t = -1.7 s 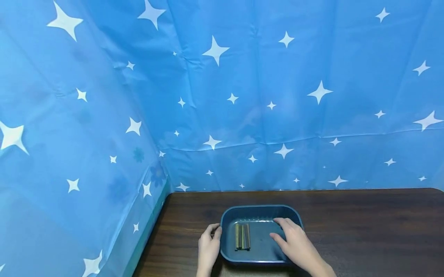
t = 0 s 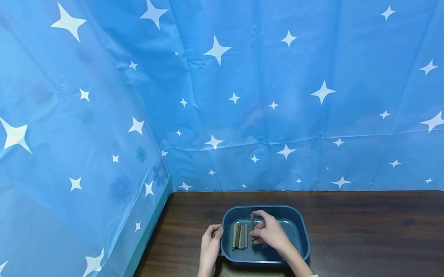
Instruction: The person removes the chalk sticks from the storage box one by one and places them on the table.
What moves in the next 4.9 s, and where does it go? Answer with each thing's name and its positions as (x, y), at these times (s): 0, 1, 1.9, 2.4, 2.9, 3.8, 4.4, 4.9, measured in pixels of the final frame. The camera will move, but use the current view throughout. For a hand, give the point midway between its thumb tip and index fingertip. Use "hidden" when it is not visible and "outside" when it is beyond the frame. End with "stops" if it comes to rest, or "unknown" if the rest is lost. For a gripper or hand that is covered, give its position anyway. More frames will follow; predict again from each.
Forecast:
dark gray chalk stick: (252, 226) (305, 218) (324, 238) (326, 239) stops
right hand: (245, 217) (295, 211) (313, 226) (315, 230) (317, 215) (284, 208) (251, 217) (240, 221)

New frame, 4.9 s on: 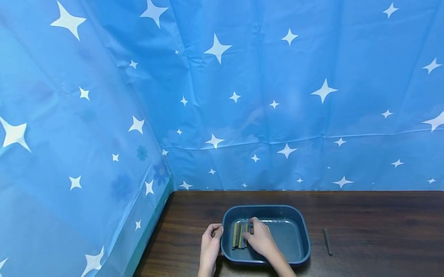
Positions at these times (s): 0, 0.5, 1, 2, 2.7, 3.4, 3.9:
tan brown chalk stick: (246, 232) (245, 233) (244, 235) (275, 221) (306, 223) (333, 227) (335, 239)
right hand: (240, 221) (237, 225) (235, 223) (266, 207) (296, 208) (321, 213) (324, 226)

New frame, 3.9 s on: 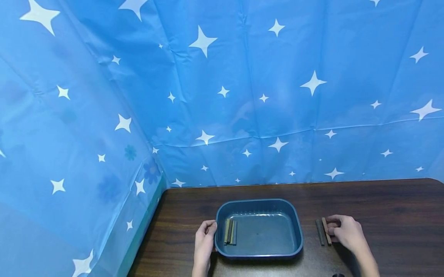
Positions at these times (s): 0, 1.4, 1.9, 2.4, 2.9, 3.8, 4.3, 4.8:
right hand: (316, 218) (310, 202) (298, 200) (288, 203) (285, 203) (258, 204) (240, 210) (229, 216)

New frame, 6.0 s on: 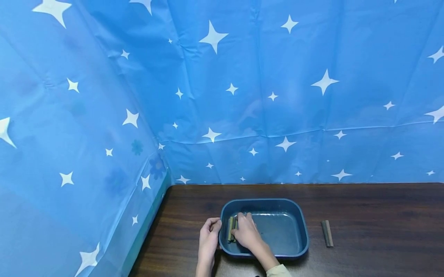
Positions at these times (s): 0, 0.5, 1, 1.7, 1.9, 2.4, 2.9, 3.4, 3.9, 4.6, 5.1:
blue-gray chalk stick: hidden hidden hidden (241, 222) (258, 218) (289, 212) (311, 211) (326, 216) (334, 218) (338, 223) (336, 230)
right hand: (228, 217) (232, 217) (233, 217) (236, 209) (252, 202) (281, 196) (302, 197) (314, 204) (321, 207) (321, 210) (322, 217)

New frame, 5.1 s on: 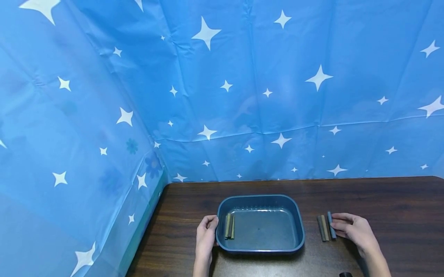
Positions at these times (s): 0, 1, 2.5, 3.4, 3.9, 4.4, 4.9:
right hand: (318, 212) (316, 216) (313, 193) (258, 199) (235, 210) (226, 213) (222, 212)

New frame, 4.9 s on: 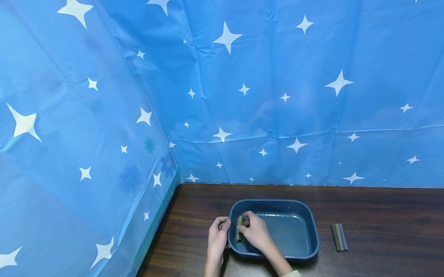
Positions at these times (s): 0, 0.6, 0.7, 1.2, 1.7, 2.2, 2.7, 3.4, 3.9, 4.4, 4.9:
dark brown-gray chalk stick: hidden hidden hidden hidden (244, 228) (244, 228) (243, 229) (272, 222) (292, 222) (312, 220) (329, 220)
right hand: (234, 215) (235, 214) (234, 214) (235, 218) (238, 216) (239, 212) (237, 210) (263, 205) (283, 206) (301, 203) (316, 203)

